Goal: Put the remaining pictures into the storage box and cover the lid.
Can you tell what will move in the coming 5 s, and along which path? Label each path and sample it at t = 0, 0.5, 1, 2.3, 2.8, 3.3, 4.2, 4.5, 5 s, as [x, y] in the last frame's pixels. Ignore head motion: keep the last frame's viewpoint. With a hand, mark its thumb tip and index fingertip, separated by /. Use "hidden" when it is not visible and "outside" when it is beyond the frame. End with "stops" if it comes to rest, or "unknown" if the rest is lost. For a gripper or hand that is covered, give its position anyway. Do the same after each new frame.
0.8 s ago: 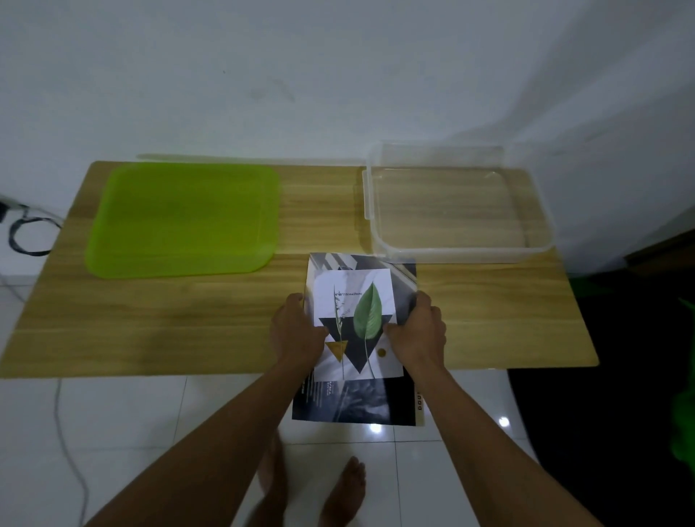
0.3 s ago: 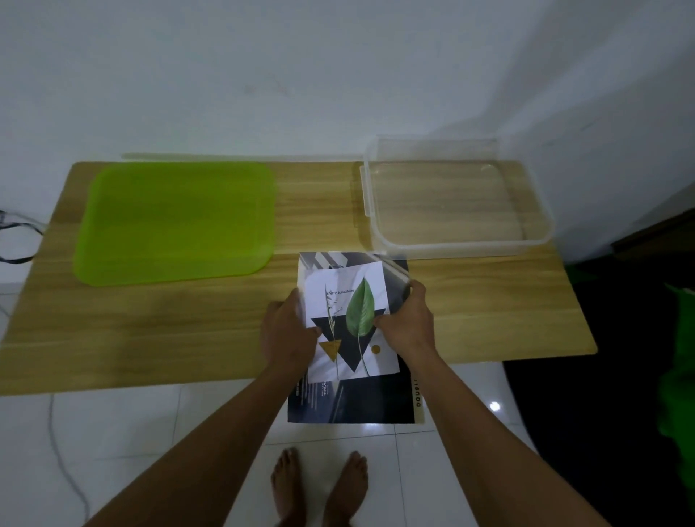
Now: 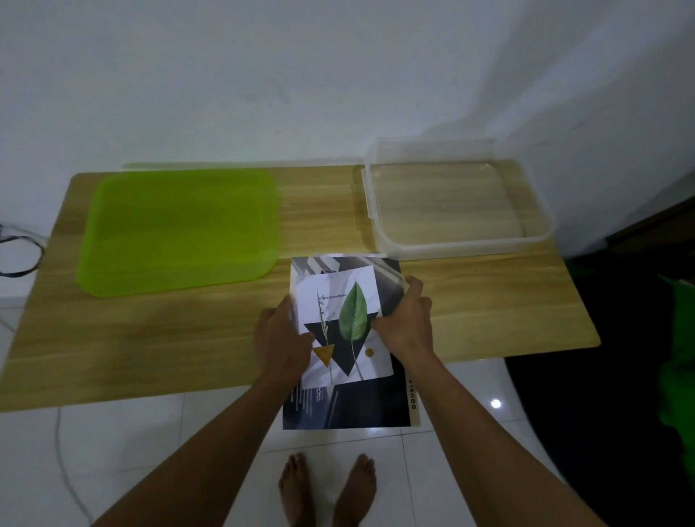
stack of pictures with leaf print on top: [349, 339] [342, 339] [370, 335] [502, 185] [461, 204] [444, 213] [448, 207] stops
left hand: [312, 335]/[296, 306] [308, 336]/[283, 299] [328, 319]/[308, 271] [386, 207]/[362, 155] [380, 219]/[364, 166] [377, 220]/[365, 167] [194, 203]/[181, 192] [108, 230]/[86, 206] [108, 245]/[74, 217]
right hand: [376, 317]/[405, 275] [362, 321]/[391, 283] [406, 329]/[445, 267] [513, 143]/[483, 96] [452, 154]/[414, 136] [440, 170]/[413, 151] [277, 168]/[281, 150] [245, 217]/[268, 198] [247, 224]/[274, 197]

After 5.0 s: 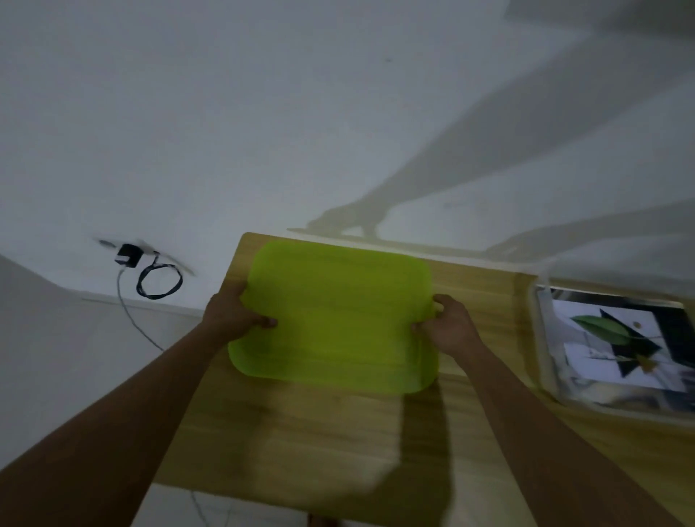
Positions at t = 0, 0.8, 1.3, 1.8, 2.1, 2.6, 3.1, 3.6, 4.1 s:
translucent green plastic lid: [337, 316] [584, 338] [651, 348] [644, 348] [654, 348] [653, 349] [655, 347] [659, 350] [664, 349]
left hand: [280, 327]/[248, 286] [530, 322]/[475, 276] [600, 335]/[567, 308] [601, 335]/[554, 303] [608, 335]/[564, 301] [602, 334]/[555, 302] [614, 338]/[560, 300] [618, 341]/[564, 302] [630, 337]/[581, 294]
right hand: [409, 328]/[434, 299] outside outside outside outside outside outside outside outside

